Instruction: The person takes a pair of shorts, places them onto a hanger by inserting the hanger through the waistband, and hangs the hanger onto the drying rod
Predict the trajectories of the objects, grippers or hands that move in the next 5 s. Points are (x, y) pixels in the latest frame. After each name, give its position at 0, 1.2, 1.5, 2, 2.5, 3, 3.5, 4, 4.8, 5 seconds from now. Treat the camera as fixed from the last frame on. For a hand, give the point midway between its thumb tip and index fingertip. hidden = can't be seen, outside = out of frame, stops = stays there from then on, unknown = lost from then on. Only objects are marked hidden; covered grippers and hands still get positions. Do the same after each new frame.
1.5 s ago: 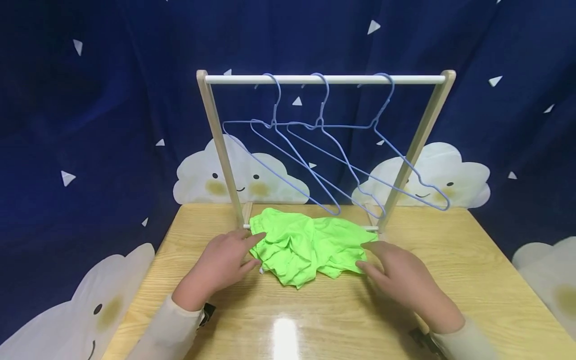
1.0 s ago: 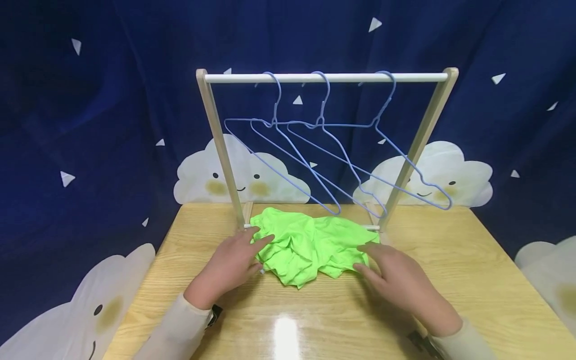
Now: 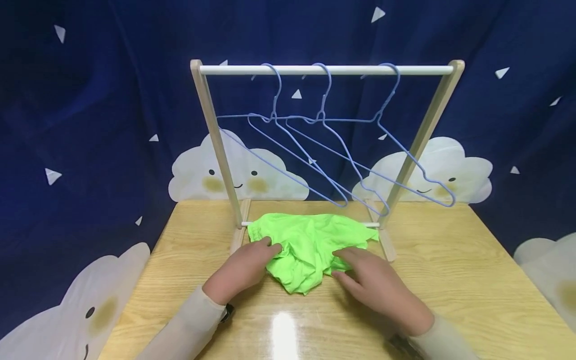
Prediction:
neon green shorts: (311, 247) (311, 251) (307, 254) (306, 270) (302, 276) (304, 277) (306, 273) (309, 272) (306, 270) (305, 270)
left hand: (274, 255) (293, 261) (290, 261) (286, 257) (283, 252) (273, 246) (268, 242) (267, 236) (243, 229) (240, 227)
right hand: (335, 261) (291, 265) (295, 259) (304, 252) (315, 246) (331, 238) (346, 230) (363, 224) (376, 220) (375, 220)

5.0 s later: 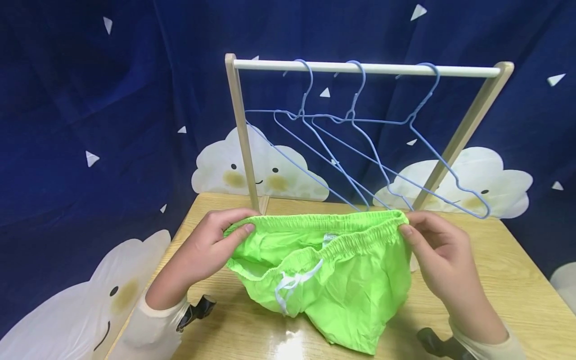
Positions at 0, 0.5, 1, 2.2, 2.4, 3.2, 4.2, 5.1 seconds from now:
neon green shorts: (327, 272) (321, 277) (324, 275) (327, 275) (322, 275) (308, 283) (306, 286) (306, 288)
left hand: (263, 223) (258, 220) (257, 218) (243, 241) (244, 235) (251, 229) (259, 240) (260, 242)
right hand: (403, 226) (391, 234) (405, 238) (414, 243) (408, 251) (373, 278) (368, 223) (332, 173)

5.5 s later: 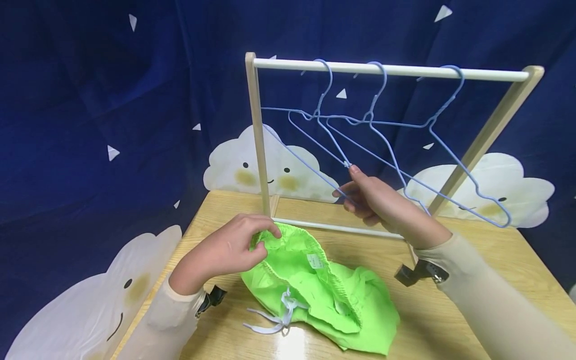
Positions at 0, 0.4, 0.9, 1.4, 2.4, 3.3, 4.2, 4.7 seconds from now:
neon green shorts: (319, 290) (318, 291) (317, 289) (317, 288) (317, 286) (308, 283) (307, 284) (310, 288)
blue wire hanger: (318, 130) (326, 122) (343, 123) (366, 150) (372, 213) (371, 240) (364, 246) (356, 248)
left hand: (272, 242) (272, 242) (272, 240) (271, 238) (267, 234) (256, 226) (256, 227) (261, 237)
right hand: (345, 182) (353, 175) (371, 184) (392, 210) (412, 262) (418, 281) (415, 286) (408, 283)

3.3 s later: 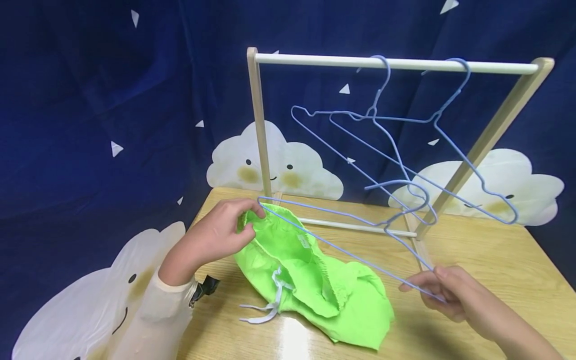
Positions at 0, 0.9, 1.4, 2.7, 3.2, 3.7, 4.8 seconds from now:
neon green shorts: (311, 280) (309, 281) (312, 285) (304, 284) (303, 283) (301, 283) (288, 280)
blue wire hanger: (373, 237) (367, 243) (358, 245) (320, 242) (305, 243) (297, 237) (296, 237)
left hand: (258, 222) (258, 224) (263, 234) (293, 231) (298, 232) (290, 228) (290, 227)
right hand: (421, 279) (418, 284) (411, 281) (375, 271) (363, 274) (382, 257) (323, 309)

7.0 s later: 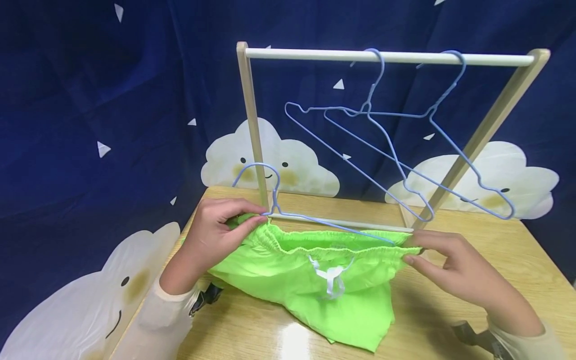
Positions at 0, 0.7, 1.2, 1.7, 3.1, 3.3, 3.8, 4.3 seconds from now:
neon green shorts: (315, 278) (317, 283) (319, 288) (325, 295) (342, 290) (340, 289) (343, 285) (344, 280)
blue wire hanger: (275, 224) (292, 234) (301, 241) (323, 254) (358, 243) (351, 240) (347, 228) (343, 218)
left hand: (269, 218) (284, 229) (295, 235) (316, 256) (302, 238) (296, 235) (284, 225) (275, 218)
right hand: (406, 257) (393, 248) (383, 257) (374, 265) (394, 252) (395, 252) (405, 246) (412, 244)

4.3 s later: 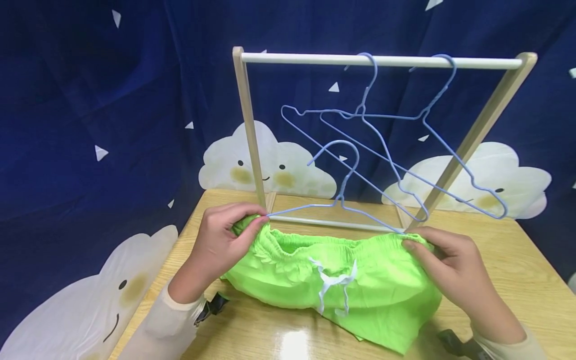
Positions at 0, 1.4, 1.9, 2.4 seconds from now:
neon green shorts: (340, 280) (356, 211) (323, 192) hidden
blue wire hanger: (338, 219) (353, 112) (310, 111) hidden
left hand: (271, 219) (255, 191) (257, 194) unknown
right hand: (407, 244) (429, 166) (369, 151) unknown

